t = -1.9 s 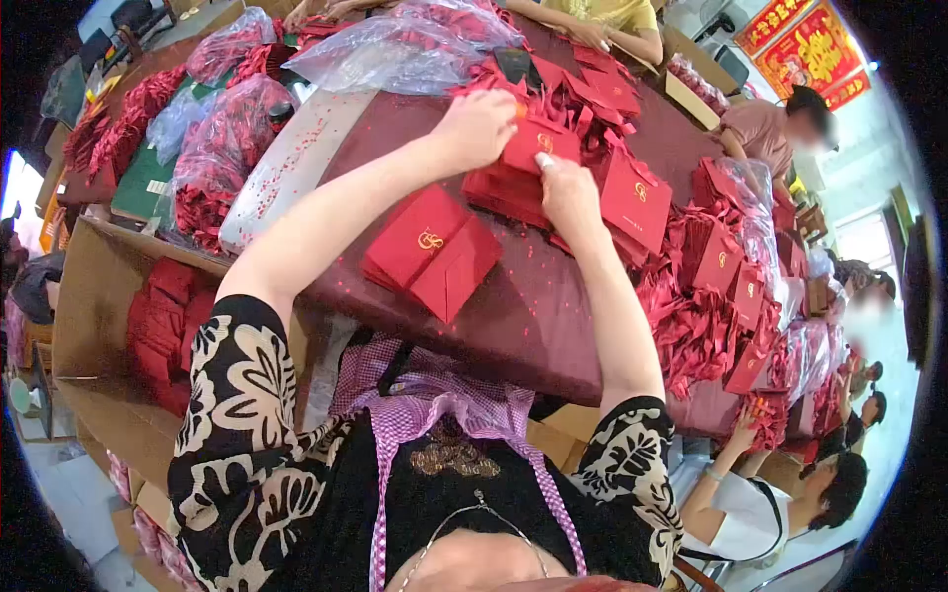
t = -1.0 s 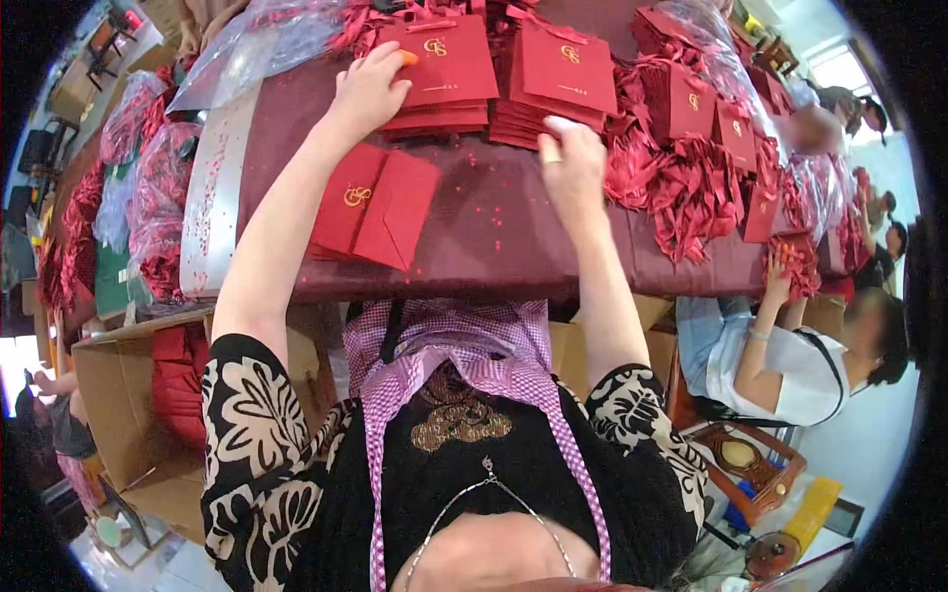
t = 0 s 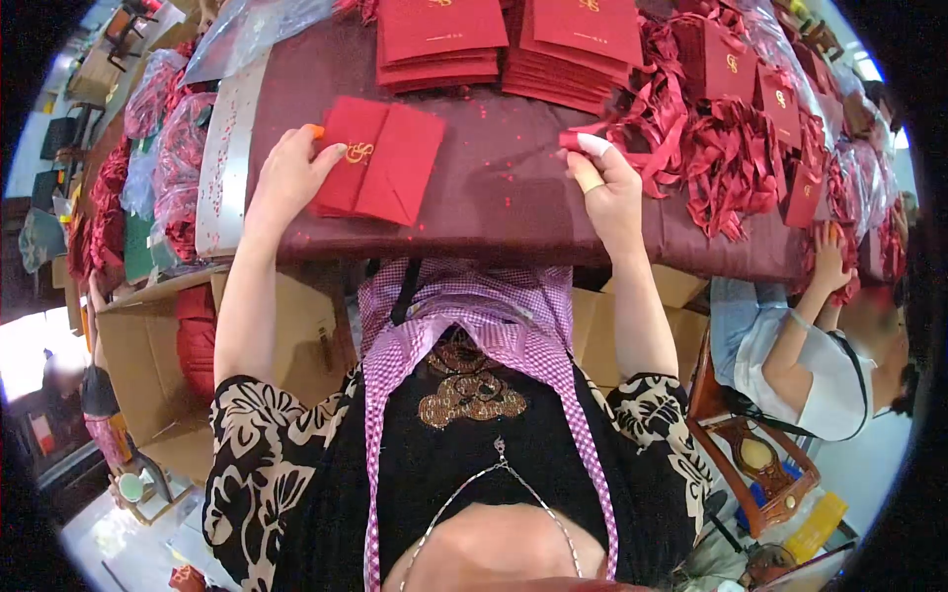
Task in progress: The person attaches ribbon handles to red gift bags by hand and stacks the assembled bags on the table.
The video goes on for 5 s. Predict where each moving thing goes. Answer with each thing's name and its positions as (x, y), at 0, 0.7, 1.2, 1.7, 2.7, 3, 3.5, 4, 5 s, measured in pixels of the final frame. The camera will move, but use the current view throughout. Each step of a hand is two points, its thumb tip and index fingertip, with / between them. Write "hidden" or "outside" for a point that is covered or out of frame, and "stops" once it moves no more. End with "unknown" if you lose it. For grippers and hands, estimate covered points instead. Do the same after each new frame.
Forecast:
red gift bag with gold logo: (379, 160) (397, 159) (434, 166) (448, 189) (462, 204) (463, 216) (482, 220) (480, 220) (489, 220)
red satin ribbon: (607, 147) (562, 128) (584, 138) (558, 150) (552, 140) (550, 137) (553, 123) (561, 131) (489, 155)
left hand: (339, 148)/(316, 135) (348, 140)/(335, 129) (385, 143)/(377, 123) (413, 162)/(413, 143) (434, 162)/(433, 149) (434, 159)/(435, 147) (444, 175)/(448, 158) (452, 171)/(455, 154) (461, 174)/(465, 163)
right hand: (569, 160)/(570, 136) (531, 181)/(518, 164) (512, 159)/(514, 137) (482, 175)/(482, 163) (459, 152)/(465, 147) (459, 154)/(461, 153) (474, 168)/(459, 142) (479, 177)/(485, 155) (506, 158)/(499, 155)

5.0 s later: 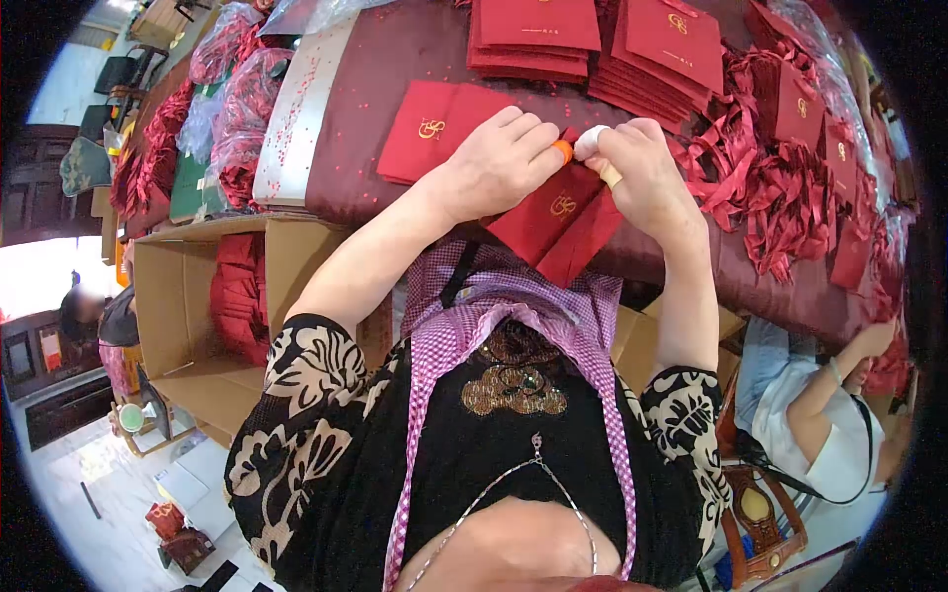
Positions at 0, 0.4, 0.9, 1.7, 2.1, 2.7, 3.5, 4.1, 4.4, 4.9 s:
red gift bag with gold logo: (560, 216) (562, 214) (558, 216) (558, 213) (562, 208) (560, 187) (561, 171) (568, 154) stops
red satin ribbon: (578, 151) (568, 155) (572, 155) (545, 143) (561, 144) (584, 188) (573, 138) (579, 132) stops
left hand: (548, 165)/(554, 154) (545, 153)/(544, 136) (557, 171)/(560, 143) (496, 114)/(504, 107) (525, 176)/(516, 158) (514, 173)/(499, 164) (511, 175)/(518, 160) (522, 177)/(529, 162) stops
right hand: (593, 157)/(588, 153) (597, 151)/(591, 145) (599, 159)/(594, 151) (611, 165)/(606, 160) (598, 146)/(591, 139) (650, 188)/(664, 199) (580, 211)/(579, 193) (548, 190)/(552, 181) stops

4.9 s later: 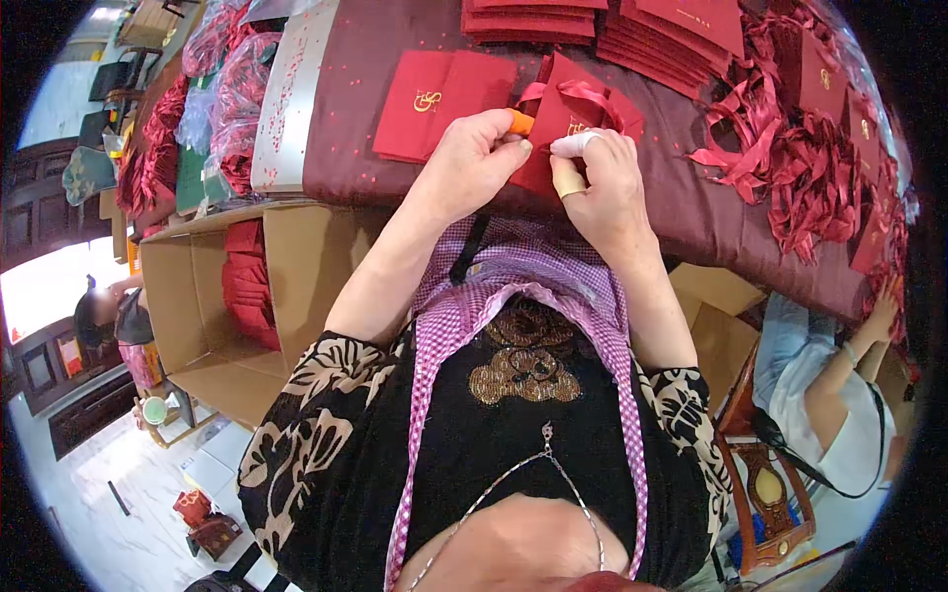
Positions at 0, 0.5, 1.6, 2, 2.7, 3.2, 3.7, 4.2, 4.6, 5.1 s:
red gift bag with gold logo: (575, 115) (574, 110) (598, 105) (579, 188) (594, 213) (597, 219) (578, 186) (597, 145) (565, 143) (563, 138)
red satin ribbon: (585, 93) (576, 92) (601, 87) (572, 110) (581, 156) (604, 129) (575, 116) (487, 65) (494, 69) (500, 73)
red satin ribbon: hidden hidden hidden hidden hidden hidden hidden (737, 170) (730, 136) (720, 122)
left hand: (526, 147)/(533, 134) (525, 146)/(536, 135) (547, 145)/(550, 131) (553, 162)/(553, 155) (547, 184)/(553, 172) (571, 196)/(585, 186) (535, 148)/(543, 113) (525, 99)/(528, 82) (513, 98)/(516, 83) (526, 101)/(529, 89)
right hand: (560, 158)/(565, 150) (550, 167)/(558, 159) (570, 175)/(582, 142) (600, 166)/(599, 157) (619, 175)/(621, 165) (632, 127)/(632, 133) (655, 121)/(663, 107) (616, 212)/(615, 171) (700, 169)/(706, 148) (625, 132)/(632, 119)

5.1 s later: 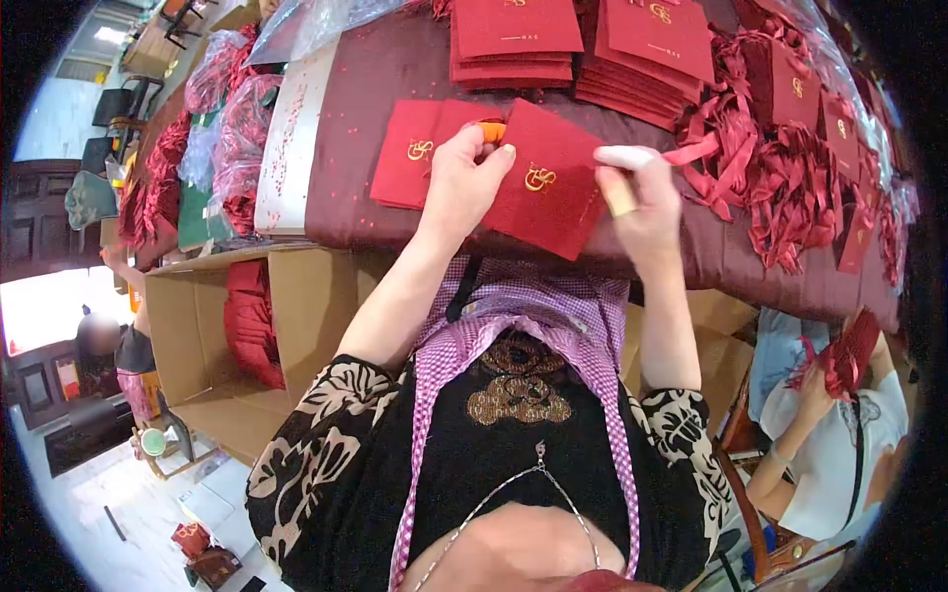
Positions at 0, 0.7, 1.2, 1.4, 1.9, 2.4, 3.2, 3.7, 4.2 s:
red gift bag with gold logo: (545, 181) (539, 187) (546, 214) (541, 225) (536, 219) (539, 226) (542, 213) (551, 205) (552, 182)
red satin ribbon: (486, 123) (475, 128) (472, 141) (474, 146) (478, 142) hidden hidden (478, 240) (494, 230)
red satin ribbon: (684, 154) (657, 167) (662, 170) (655, 180) (663, 184) (524, 169) (578, 179) (593, 164) (553, 150)
left hand: (510, 148)/(512, 136) (517, 156)/(515, 142) (519, 169)/(525, 149) (521, 170)/(525, 148) (516, 167)/(523, 155) (503, 154)/(511, 156) (502, 183)/(486, 172) (501, 183)/(499, 176) (500, 180)/(507, 169)
right hand: (600, 171)/(606, 159) (547, 152)/(556, 150) (547, 154)/(554, 156) (540, 159)/(548, 162) (546, 177)/(558, 172) (566, 169)/(560, 157) (650, 141)/(648, 128) (648, 176)/(659, 179) (588, 205)/(588, 189)

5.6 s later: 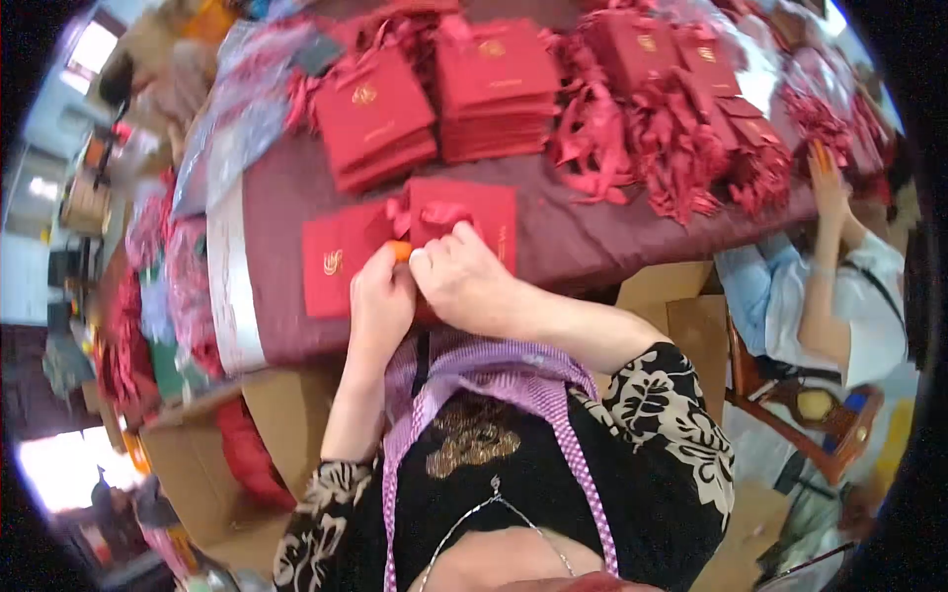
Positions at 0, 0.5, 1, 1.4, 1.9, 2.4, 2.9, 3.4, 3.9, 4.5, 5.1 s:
red gift bag with gold logo: (467, 229) (467, 239) (484, 328) (491, 345) (515, 327) (436, 249) (417, 218) (303, 12) (265, 204) (343, 117) (321, 127)
red satin ribbon: (441, 213) (445, 219) (433, 244) (446, 250) (452, 297) (389, 217) (361, 207) (251, 51) (225, 215) (312, 88) (307, 89)
left hand: (406, 263)/(408, 251) (414, 276)/(418, 271) (427, 308)/(438, 301) (438, 328)/(448, 322) (364, 250)/(364, 228) (374, 258)/(368, 222) (350, 251)/(334, 217) (265, 282)/(249, 261) (249, 243)/(258, 229) (307, 110)/(312, 100) (292, 109)/(303, 101)
right hand: (429, 278)/(433, 274) (440, 273)/(449, 270) (455, 313)/(461, 295) (461, 342)/(472, 335) (480, 298)/(490, 293) (481, 211)/(474, 174) (462, 234)/(452, 203) (347, 35)/outside (299, 212)/(292, 189) (372, 52)/(365, 46) (392, 3)/(402, 0)

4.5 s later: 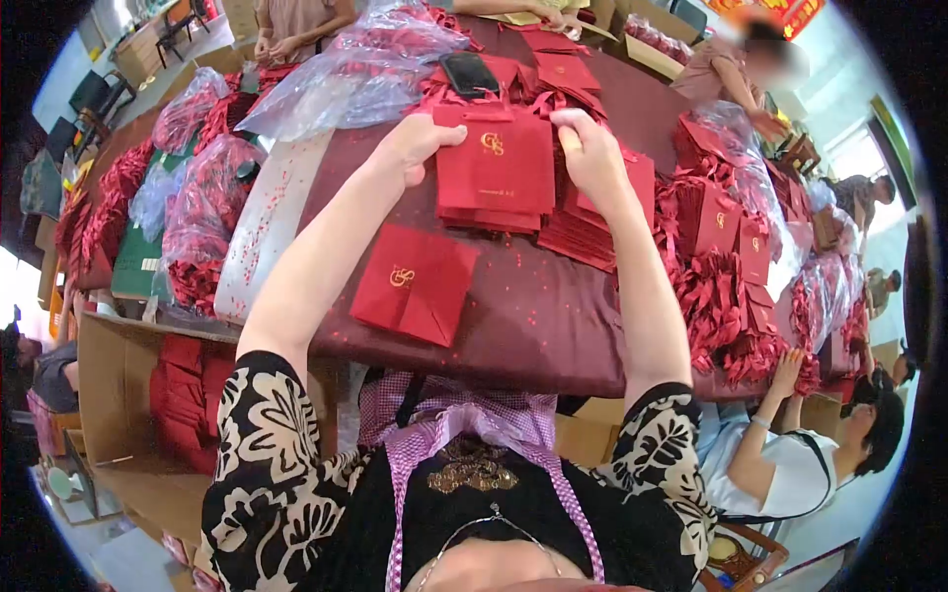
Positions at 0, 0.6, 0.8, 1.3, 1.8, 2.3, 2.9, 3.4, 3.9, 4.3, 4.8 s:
red gift bag with gold logo: (495, 160) (470, 156) (490, 152) (499, 153) (498, 161) (483, 187) (500, 163) (494, 169) (494, 170) (503, 162) (503, 162)
red satin ribbon: (486, 115) (480, 112) (496, 109) (507, 110) (494, 119) hidden hidden hidden hidden hidden hidden
left hand: (468, 130)/(473, 123) (458, 121)/(467, 119) (474, 118)/(478, 117) (466, 130)/(457, 116) (468, 149)/(463, 111) (474, 197)/(476, 156) (483, 229)/(490, 165) (489, 220)/(506, 165) (487, 219)/(492, 159) (511, 189)/(494, 124) (530, 149)/(506, 113)
right hand: (560, 127)/(553, 115) (573, 82)/(576, 82) (590, 104)/(581, 102) (613, 110)/(611, 107) (510, 153)/(499, 129) (503, 178)/(492, 150) (495, 128)/(497, 108) (485, 139)/(488, 138) (497, 130)/(496, 111) (556, 236)/(547, 223) (513, 219)/(499, 218)

